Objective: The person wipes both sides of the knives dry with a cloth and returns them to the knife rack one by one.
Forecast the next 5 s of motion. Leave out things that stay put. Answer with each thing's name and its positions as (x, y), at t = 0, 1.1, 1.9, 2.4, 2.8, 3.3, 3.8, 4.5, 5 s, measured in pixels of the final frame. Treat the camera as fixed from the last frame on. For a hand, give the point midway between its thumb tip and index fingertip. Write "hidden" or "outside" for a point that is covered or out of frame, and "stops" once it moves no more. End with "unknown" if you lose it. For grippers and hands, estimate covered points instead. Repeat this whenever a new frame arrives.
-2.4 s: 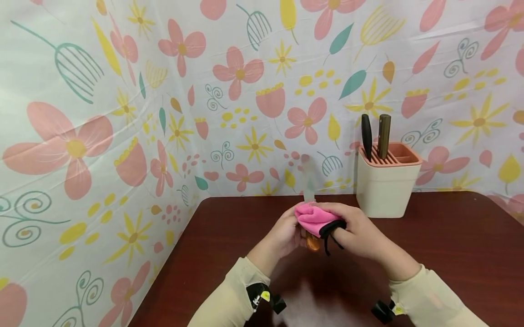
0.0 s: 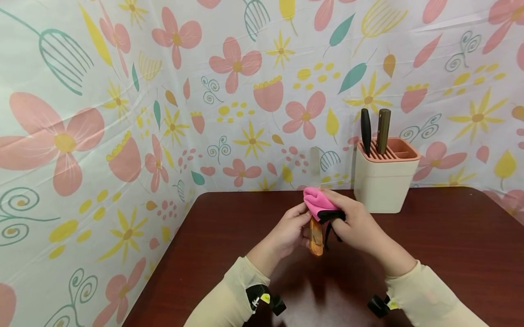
knife with orange wooden handle: (316, 223) (309, 199) (311, 202) (309, 203) (311, 210) (313, 200) (309, 203) (308, 204) (304, 205)
pink cloth with black trim: (321, 205) (317, 222) (319, 244) (324, 246) (331, 207) (316, 217) (314, 232) (314, 249) (315, 261)
left hand: (325, 208) (322, 204) (320, 207) (319, 207) (321, 206) (322, 214) (317, 206) (316, 209) (312, 208)
right hand: (335, 202) (327, 217) (330, 239) (332, 241) (339, 205) (327, 213) (320, 229) (321, 247) (329, 257)

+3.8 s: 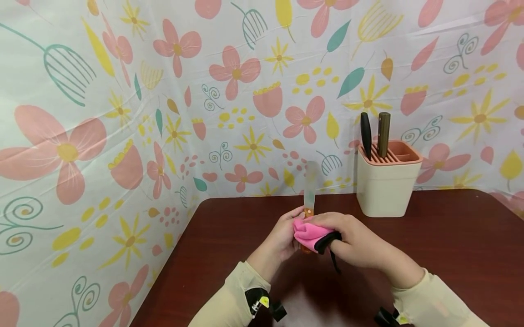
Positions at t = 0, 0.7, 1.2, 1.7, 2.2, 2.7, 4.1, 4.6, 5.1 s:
pink cloth with black trim: (314, 236) (314, 254) (316, 266) (322, 257) (329, 249) (331, 242) (309, 159) (303, 170) (301, 175)
right hand: (320, 233) (322, 251) (329, 262) (336, 256) (343, 248) (345, 242) (321, 156) (313, 169) (312, 173)

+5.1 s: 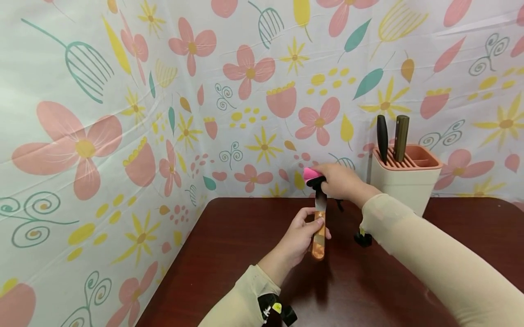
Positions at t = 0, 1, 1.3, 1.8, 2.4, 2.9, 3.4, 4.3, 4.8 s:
knife with orange wooden handle: (320, 211) (318, 216) (317, 220) (316, 226) (319, 229) (320, 207) (320, 209) (321, 214) (320, 221)
pink cloth with black trim: (314, 177) (312, 198) (313, 201) (315, 207) (324, 209) (336, 173) (320, 167) (317, 192) (316, 200)
right hand: (325, 176) (323, 196) (323, 201) (324, 206) (329, 207) (338, 167) (332, 166) (327, 190) (327, 200)

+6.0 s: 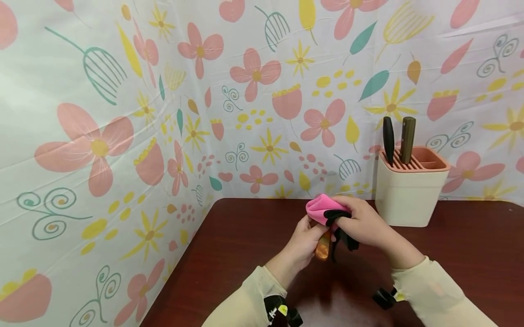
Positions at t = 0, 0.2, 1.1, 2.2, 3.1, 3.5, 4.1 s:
knife with orange wooden handle: (325, 233) (325, 234) (324, 208) (325, 212) (328, 229) (327, 232) (318, 233)
pink cloth with black trim: (328, 213) (330, 212) (337, 183) (323, 182) (328, 209) (331, 212) (325, 218)
left hand: (341, 218) (340, 216) (335, 214) (336, 216) (341, 219) (341, 216) (328, 208)
right hand: (337, 212) (338, 210) (344, 178) (335, 179) (337, 209) (340, 211) (334, 213)

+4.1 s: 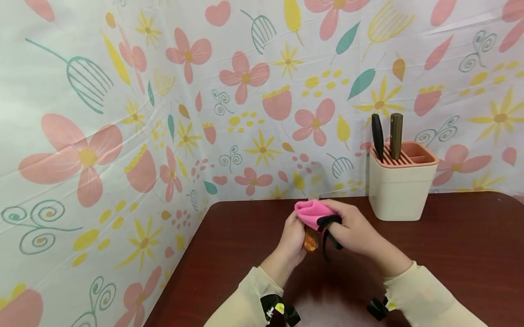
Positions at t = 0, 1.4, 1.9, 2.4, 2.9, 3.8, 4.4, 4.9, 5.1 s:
knife with orange wooden handle: (312, 232) (310, 206) (313, 220) (317, 202) (314, 208) (306, 208) (312, 205) (320, 202) (318, 202)
pink cloth with black trim: (318, 216) (314, 248) (336, 214) (319, 219) (316, 230) (315, 247) (329, 224) (325, 219) (323, 221)
right hand: (327, 211) (323, 245) (342, 210) (333, 215) (327, 226) (326, 245) (337, 220) stops

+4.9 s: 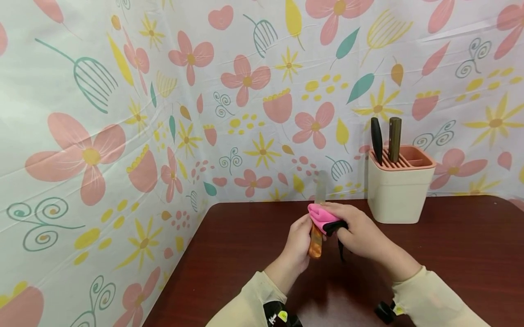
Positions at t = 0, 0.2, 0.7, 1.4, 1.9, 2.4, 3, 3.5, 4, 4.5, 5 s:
knife with orange wooden handle: (319, 203) (317, 204) (314, 211) (305, 209) (303, 210) (305, 207) (307, 205) (312, 208) (314, 206) (320, 210) (312, 193)
pink cloth with black trim: (325, 220) (323, 222) (319, 232) (314, 248) (314, 254) (319, 246) (401, 236) (429, 247) (454, 257) (456, 258) (489, 268)
left hand: (327, 214) (326, 211) (323, 214) (312, 212) (313, 215) (321, 218) (321, 217) (325, 220) (322, 222) (313, 211) (304, 196)
right hand: (337, 215) (336, 219) (331, 229) (325, 245) (325, 250) (330, 241) (413, 236) unknown

